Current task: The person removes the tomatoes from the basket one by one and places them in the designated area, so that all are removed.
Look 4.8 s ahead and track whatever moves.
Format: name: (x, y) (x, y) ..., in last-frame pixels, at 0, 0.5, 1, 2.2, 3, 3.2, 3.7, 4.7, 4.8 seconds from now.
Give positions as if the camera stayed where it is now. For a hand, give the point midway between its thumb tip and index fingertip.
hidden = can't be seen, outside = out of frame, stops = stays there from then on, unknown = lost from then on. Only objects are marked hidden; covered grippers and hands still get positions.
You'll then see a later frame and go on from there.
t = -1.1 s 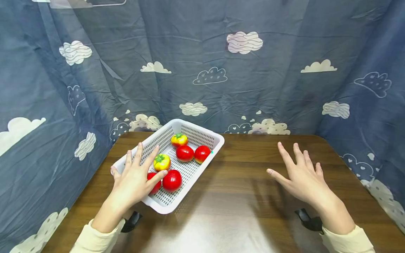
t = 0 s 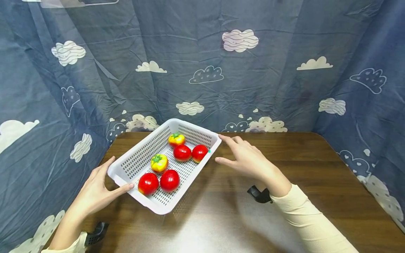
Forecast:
right hand: (223, 147) (205, 143) (192, 142) (169, 151) (167, 156) (166, 158) (163, 161) (164, 156) (165, 155)

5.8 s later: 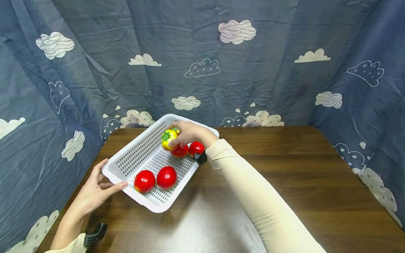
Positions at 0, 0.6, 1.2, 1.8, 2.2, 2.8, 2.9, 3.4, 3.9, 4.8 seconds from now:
yellow-red tomato with green stem: (170, 140) (182, 135) (196, 130) (208, 128) (215, 128) (224, 128) (226, 129) (232, 135) (236, 142) (236, 152)
right hand: (175, 138) (187, 132) (201, 127) (213, 125) (220, 125) (229, 126) (231, 126) (238, 133) (241, 140) (242, 149)

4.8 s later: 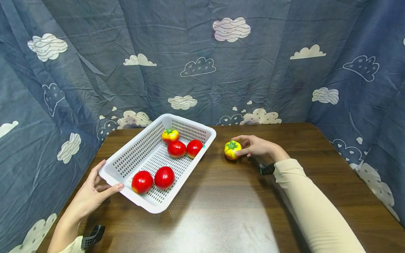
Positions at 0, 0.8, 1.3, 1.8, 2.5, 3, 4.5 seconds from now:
right hand: (239, 147) (239, 149) (239, 148) (239, 147) (235, 130) (217, 123) (177, 146)

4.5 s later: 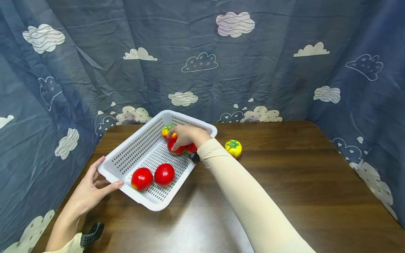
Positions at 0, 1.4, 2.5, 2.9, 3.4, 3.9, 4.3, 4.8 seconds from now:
yellow-red tomato with green stem: (177, 145) (177, 149) (171, 149) (175, 144) (181, 139) (187, 135) (198, 129) (209, 125)
right hand: (177, 143) (180, 149) (175, 146) (179, 142) (187, 137) (193, 131) (205, 126) (217, 121)

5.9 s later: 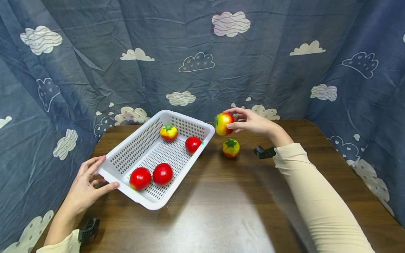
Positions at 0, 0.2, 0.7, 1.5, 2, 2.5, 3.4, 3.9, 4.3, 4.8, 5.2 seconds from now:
yellow-red tomato with green stem: (224, 124) (229, 124) (240, 125) (254, 135) (256, 142) (253, 146) (253, 149) (251, 149) stops
right hand: (231, 120) (236, 121) (247, 123) (261, 133) (263, 140) (261, 144) (261, 148) (258, 149) stops

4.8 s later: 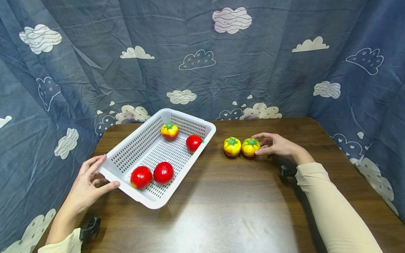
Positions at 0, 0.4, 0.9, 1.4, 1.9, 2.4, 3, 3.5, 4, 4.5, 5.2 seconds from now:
yellow-red tomato with green stem: (170, 132) (170, 132) (170, 132) (170, 132) (170, 132) (170, 132) (170, 132) (170, 132) (168, 131) (166, 134) (166, 143)
right hand: (259, 145) (259, 145) (260, 143) (256, 131) (240, 125) (220, 121) (192, 119) (178, 124) (173, 130) (172, 134) (171, 139)

